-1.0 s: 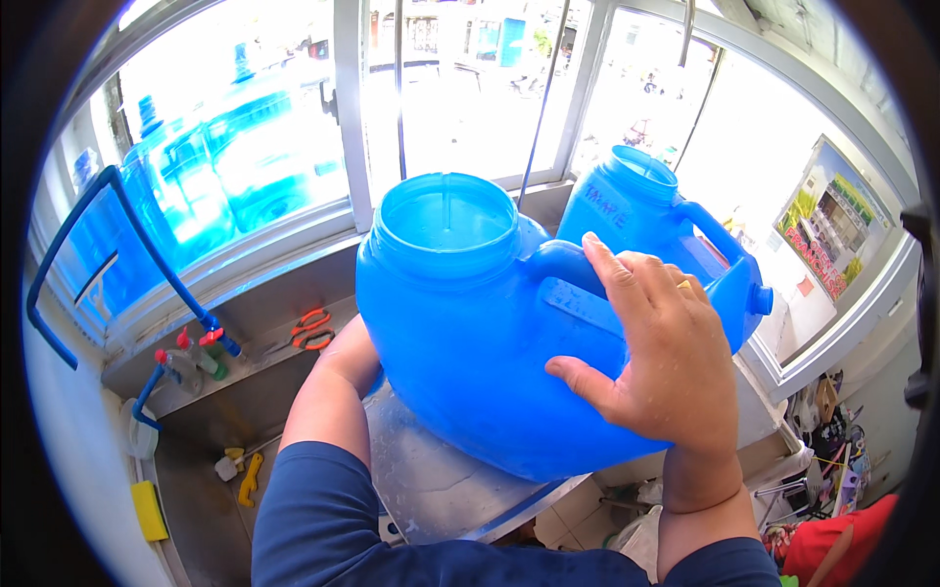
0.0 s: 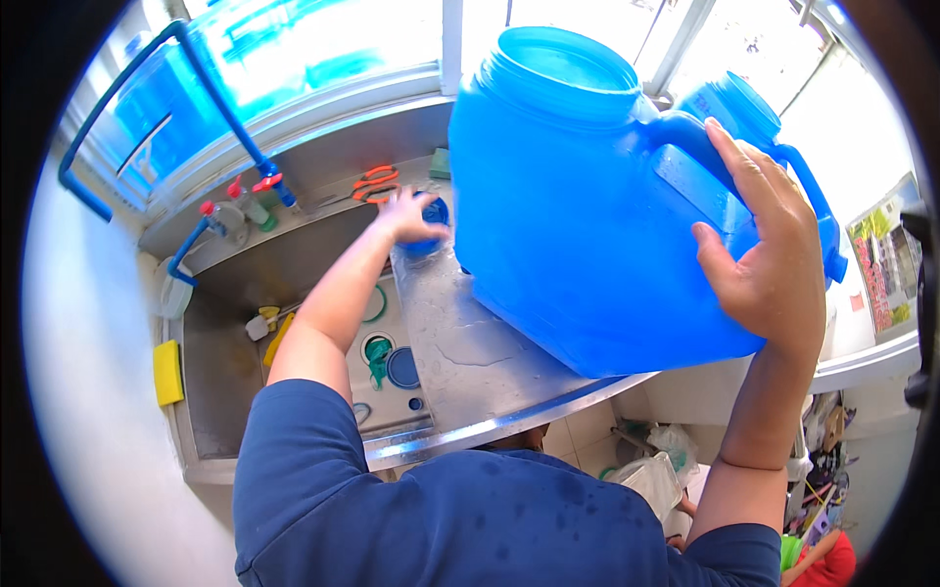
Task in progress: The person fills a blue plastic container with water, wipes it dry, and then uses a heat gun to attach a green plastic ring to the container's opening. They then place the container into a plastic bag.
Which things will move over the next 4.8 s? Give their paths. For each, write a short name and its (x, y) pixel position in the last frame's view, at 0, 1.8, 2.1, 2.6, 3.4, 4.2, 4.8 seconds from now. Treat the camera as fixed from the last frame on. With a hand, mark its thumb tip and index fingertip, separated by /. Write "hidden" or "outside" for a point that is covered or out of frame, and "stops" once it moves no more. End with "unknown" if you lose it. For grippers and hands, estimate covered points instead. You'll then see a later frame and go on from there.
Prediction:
round blue screw lid: (425, 225) (308, 325) (321, 290) (172, 314) (550, 68) (537, 76) (534, 76)
left hand: (439, 251)/(426, 202) (307, 305)/(286, 298) (328, 294)/(293, 280) (116, 419)/(52, 388) (572, 142)/(456, 15) (482, 112)/(427, 18) (497, 120)/(459, 3)
right hand: (720, 229)/(710, 125) (695, 215)/(676, 153) (690, 312)/(723, 266) (261, 346)/(222, 269) (563, 31)/(556, 28) (582, 30)/(596, 43) (585, 29)/(607, 64)

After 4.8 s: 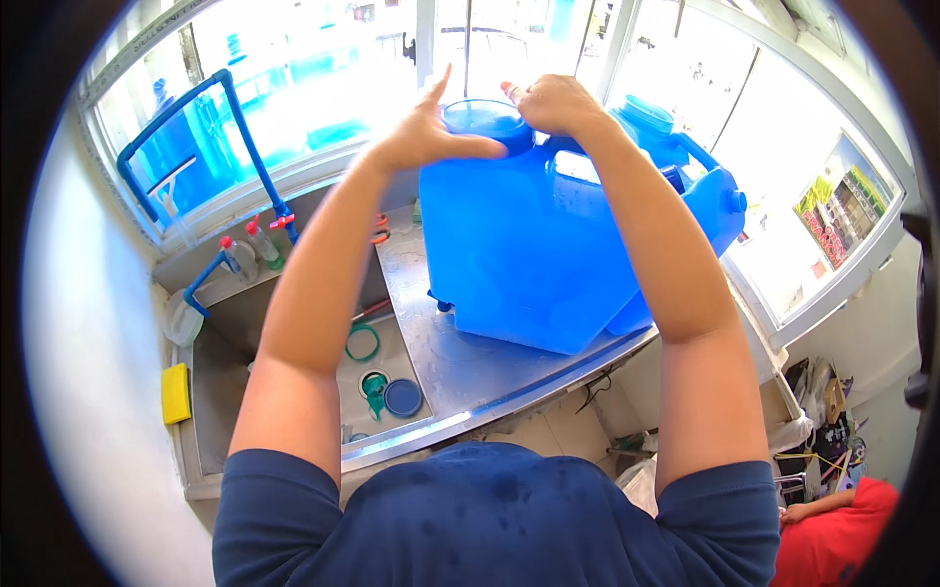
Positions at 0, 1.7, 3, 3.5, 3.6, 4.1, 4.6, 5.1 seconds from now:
round blue screw lid: (482, 125) hidden hidden hidden hidden hidden (549, 206) (549, 206)
grey wiping cloth: hidden hidden (526, 431) (538, 428) (542, 427) (565, 421) (588, 223) (527, 206)
left hand: (461, 153)/(432, 80) (513, 161)/(491, 113) unknown
right hand: (509, 89)/(529, 110) (545, 96)/(550, 128) (526, 405)/(534, 402) (509, 430)/(513, 427) (505, 430)/(506, 427) (573, 398)/(559, 399) (512, 214)/(545, 186) (479, 292)/(495, 230)

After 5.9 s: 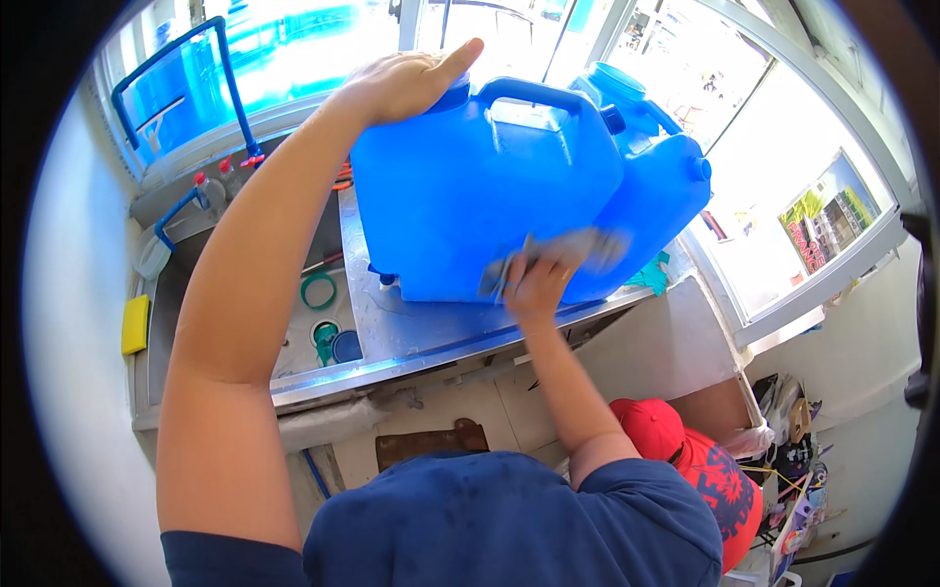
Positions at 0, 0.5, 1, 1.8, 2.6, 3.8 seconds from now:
grey wiping cloth: (555, 258) (518, 152) (526, 151) (471, 152) (380, 122) (382, 158)
left hand: (483, 60)/(451, 70) (475, 62)/(448, 67) (481, 61)/(448, 73) (531, 219)/(483, 158) (459, 100)/(451, 83) (384, 146)/(399, 129)
right hand: (522, 237)/(562, 212) (474, 181)/(518, 131) (455, 210)/(528, 115) (525, 67)/(463, 99) (562, 74)/(560, 64) (610, 79)/(604, 77)

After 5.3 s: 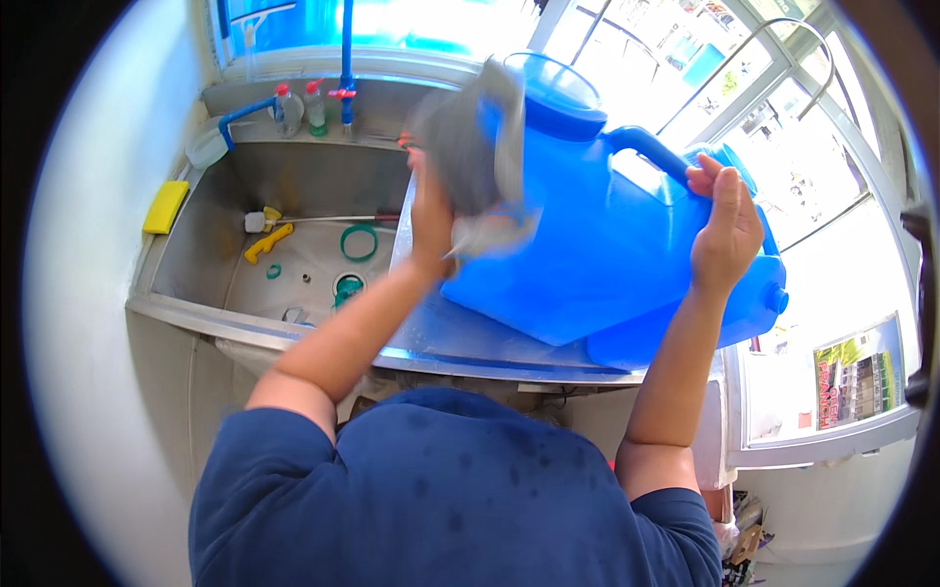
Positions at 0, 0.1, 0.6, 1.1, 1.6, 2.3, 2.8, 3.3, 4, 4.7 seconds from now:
large blue plastic water container: (576, 227) (574, 219) (560, 223) (571, 232) (571, 232) (571, 232) (571, 232) (571, 232) (560, 221) (543, 198)
grey wiping cloth: (477, 158) (465, 285) (561, 87) (567, 117) (640, 236) (468, 297) (581, 342) (703, 219) (714, 209) (665, 249)
left hand: (501, 162)/(480, 131) (515, 223)/(489, 177) (589, 106)/(552, 82) (575, 158)/(568, 99) (579, 251)/(621, 170) (554, 111)/(528, 63) (552, 122)/(528, 65) (561, 125)/(523, 55) (387, 92)/(383, 74) (479, 98)/(466, 52)
right hand: (727, 168)/(702, 161) (720, 170)/(698, 161) (727, 166)/(731, 140) (722, 178)/(747, 143) (600, 230)/(605, 209) (419, 289)/(415, 261) (550, 343)/(559, 324) (664, 215)/(707, 185) (722, 187)/(715, 204) (617, 247)/(686, 228)

